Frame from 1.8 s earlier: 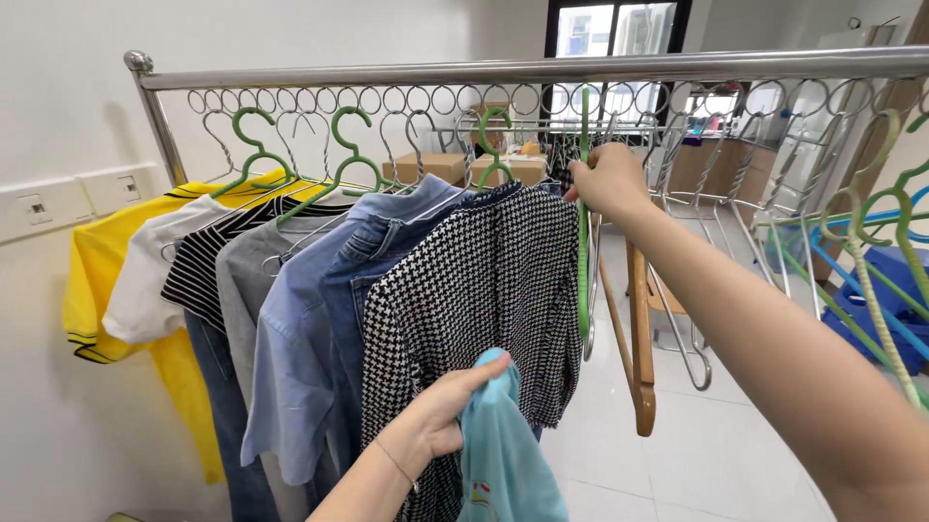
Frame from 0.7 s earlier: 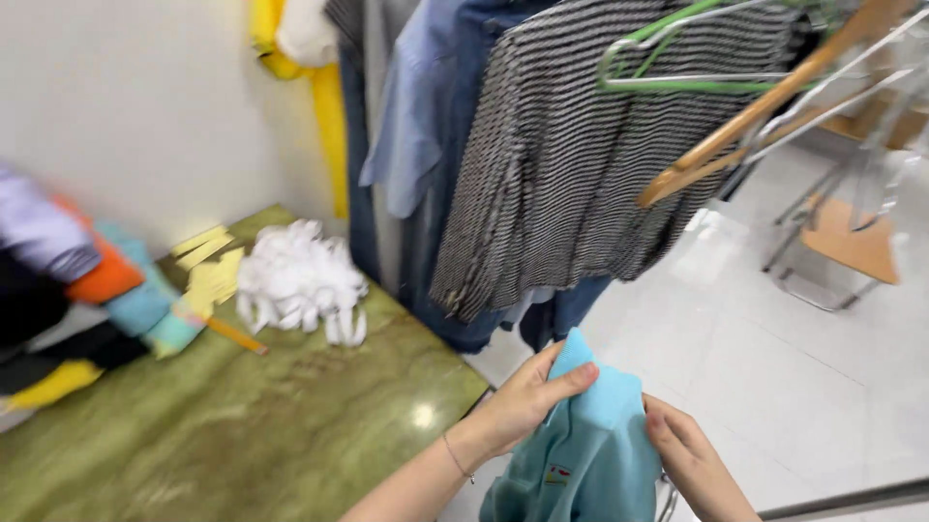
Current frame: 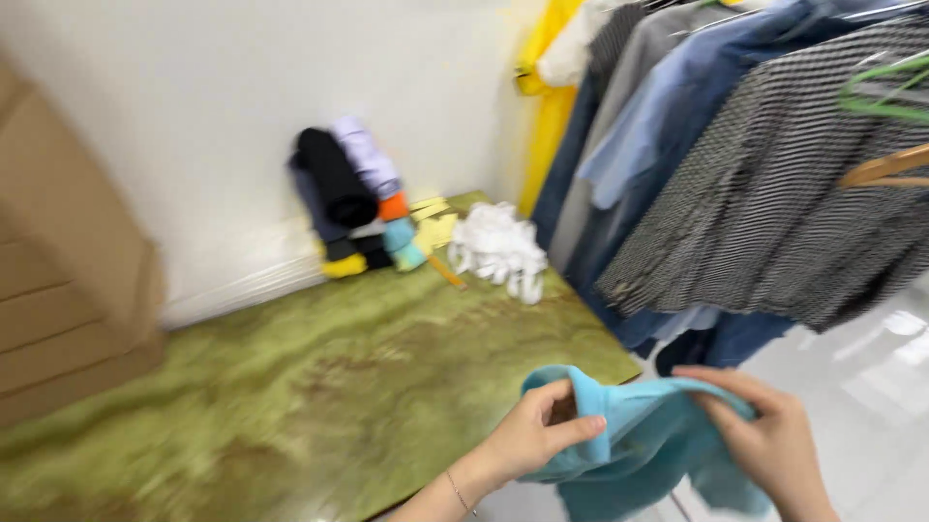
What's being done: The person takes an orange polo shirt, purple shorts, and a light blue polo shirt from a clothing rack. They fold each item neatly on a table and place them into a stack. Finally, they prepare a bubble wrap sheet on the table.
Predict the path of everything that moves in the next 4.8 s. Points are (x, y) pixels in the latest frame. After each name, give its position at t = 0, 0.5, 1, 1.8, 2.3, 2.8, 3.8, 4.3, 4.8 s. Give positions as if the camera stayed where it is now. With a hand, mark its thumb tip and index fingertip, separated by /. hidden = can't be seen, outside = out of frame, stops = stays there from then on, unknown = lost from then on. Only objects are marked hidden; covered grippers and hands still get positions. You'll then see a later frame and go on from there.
light blue polo shirt: (646, 442) outside outside outside outside outside (333, 394) (354, 377) (350, 397)
left hand: (603, 422)/(596, 414) outside outside outside outside outside (52, 335)/(72, 328) (198, 354)/(193, 364) (170, 418)/(135, 425)
right hand: (698, 395)/(680, 375) (518, 410)/(505, 394) (506, 341)/(496, 325) (523, 374)/(526, 361) (527, 426)/(525, 409) (599, 430)/(575, 413) (471, 224)/(486, 227) (410, 283)/(424, 283) (455, 307)/(468, 312)

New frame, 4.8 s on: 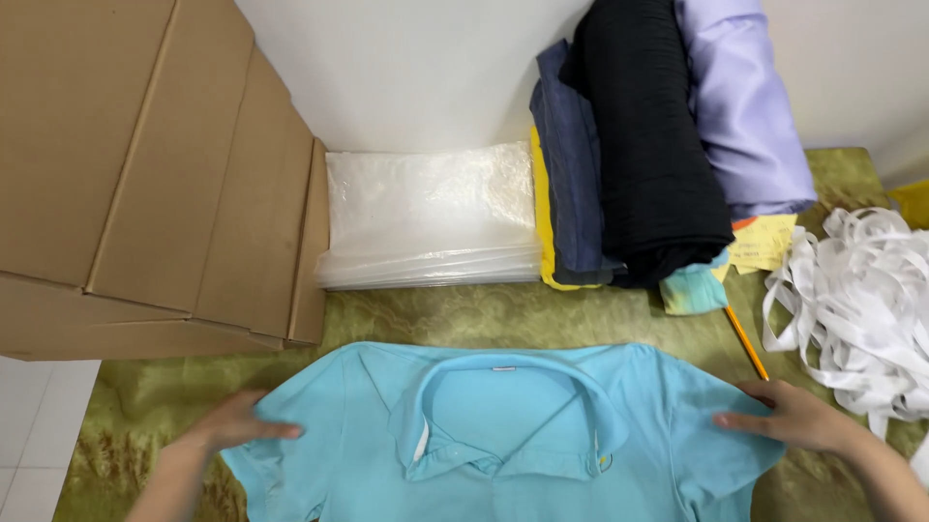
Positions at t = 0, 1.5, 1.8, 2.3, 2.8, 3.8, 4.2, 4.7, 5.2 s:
light blue polo shirt: (508, 471) (512, 474) (499, 482) (502, 492) (505, 490) (520, 493) (530, 482) (526, 493) (527, 485)
left hand: (302, 432)/(272, 397) (455, 375)/(459, 360) outside/(326, 516) outside outside outside outside (288, 482)/(281, 503) (378, 478)/(360, 468)
right hand: (715, 418)/(728, 422) (556, 395)/(559, 364) (666, 518)/(660, 507) outside outside outside (716, 470)/(729, 491) (577, 477)/(594, 444) (585, 469)/(592, 443)

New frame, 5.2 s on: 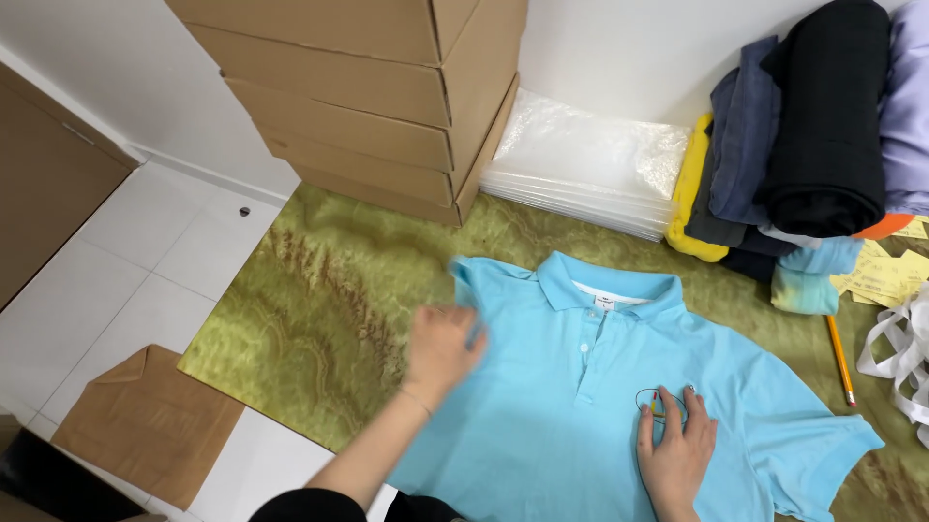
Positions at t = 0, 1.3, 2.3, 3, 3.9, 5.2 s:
light blue polo shirt: (588, 406) (602, 429) (571, 410) (568, 440) (558, 467) (552, 479)
left hand: (488, 330)/(473, 321) (519, 322)/(508, 287) (495, 284)/(472, 267) (437, 315)/(453, 323) (436, 361)/(453, 367) (447, 374)/(451, 374)
right hand: (648, 412)/(663, 391) (829, 490)/outside (720, 352)/(748, 351) (791, 466)/(761, 460) (726, 469)/(704, 460) (704, 476)/(693, 466)

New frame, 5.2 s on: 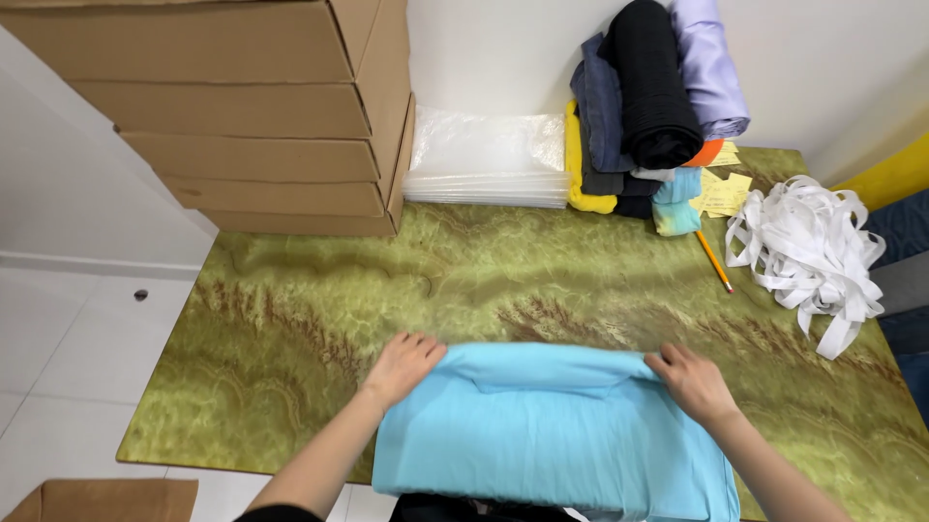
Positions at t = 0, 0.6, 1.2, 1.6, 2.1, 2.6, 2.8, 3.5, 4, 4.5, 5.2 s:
light blue polo shirt: (549, 421) (551, 424) (542, 423) (548, 435) (535, 407) (536, 422) (532, 422) (529, 420) (535, 428) (541, 439) (540, 446)
left hand: (434, 356)/(438, 355) (443, 397)/(435, 358) (425, 369)/(427, 366) (425, 407)/(421, 380) (418, 353)/(405, 330) (413, 413)/(398, 370) (404, 399)/(367, 348) (383, 452)/(363, 460) (366, 398)/(357, 392) (431, 415)/(420, 378) (428, 432)/(409, 407)
right hand: (660, 369)/(650, 365) (651, 396)/(651, 363) (652, 381)/(648, 374) (662, 424)/(663, 391) (644, 350)/(651, 336) (681, 425)/(699, 406) (700, 459)/(721, 488) (693, 479)/(698, 501) (710, 421)/(727, 402) (650, 430)/(642, 386) (662, 453)/(664, 412)

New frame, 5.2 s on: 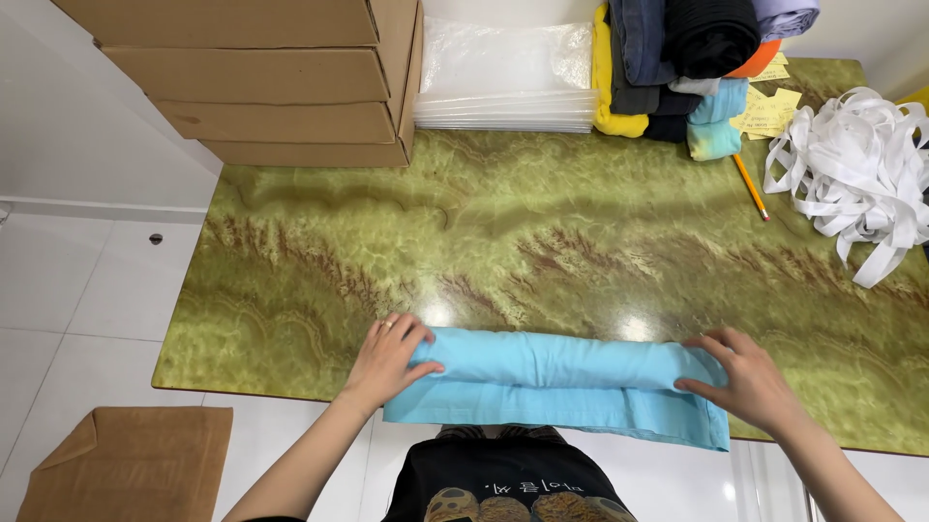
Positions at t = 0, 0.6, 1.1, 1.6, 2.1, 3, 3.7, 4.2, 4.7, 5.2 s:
light blue polo shirt: (556, 380) (549, 352) (545, 358) (580, 366) (666, 354) (768, 225) outside outside stops
left hand: (444, 368)/(424, 344) (431, 356)/(438, 327) (457, 376)/(442, 334) (532, 348)/(512, 366) (669, 386)/(669, 329) (766, 251)/(735, 195) (730, 27)/(711, 0) (634, 107)/(611, 78) (467, 271)/(416, 241) (470, 270)/(418, 236)
right hand: (679, 386)/(683, 347) (662, 386)/(673, 345) (664, 374)/(664, 338) (584, 364)/(564, 354) (639, 392)/(638, 405) (806, 226)/(770, 225) outside outside (565, 131)/(561, 124) (512, 97)/(525, 103)

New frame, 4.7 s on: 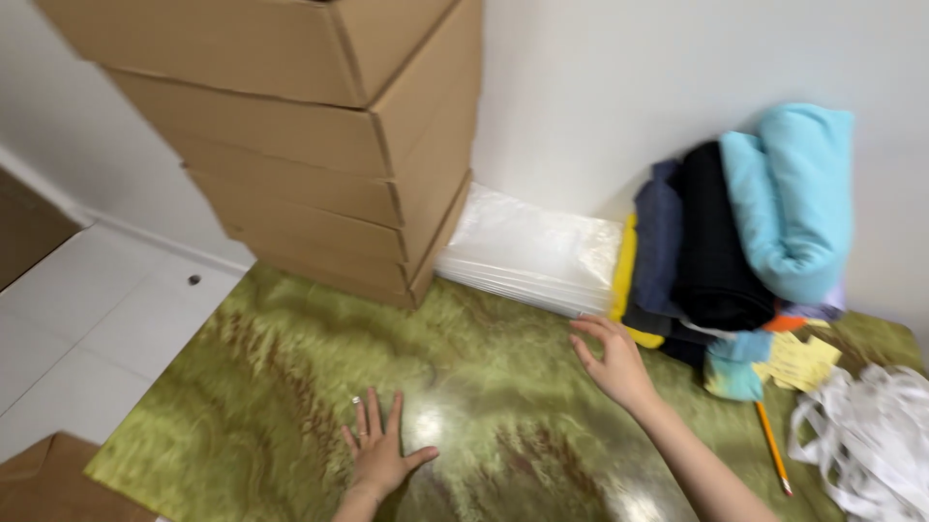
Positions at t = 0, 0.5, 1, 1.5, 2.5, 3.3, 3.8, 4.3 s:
clear plastic zip bag: (534, 244) (533, 250) (488, 421) (508, 490) (490, 471) (413, 478) (407, 461) (414, 463)
left hand: (438, 446)/(399, 392) (437, 455)/(399, 393) (418, 463)/(395, 434) (440, 475)/(435, 438) (552, 520)/(541, 521) (367, 441)/(368, 387) (560, 372)/(570, 379) (557, 390)/(561, 387)
right hand: (571, 338)/(570, 326) (531, 278)/(547, 282) outside/(482, 499) outside/(597, 512) outside outside outside (564, 386)/(559, 380)

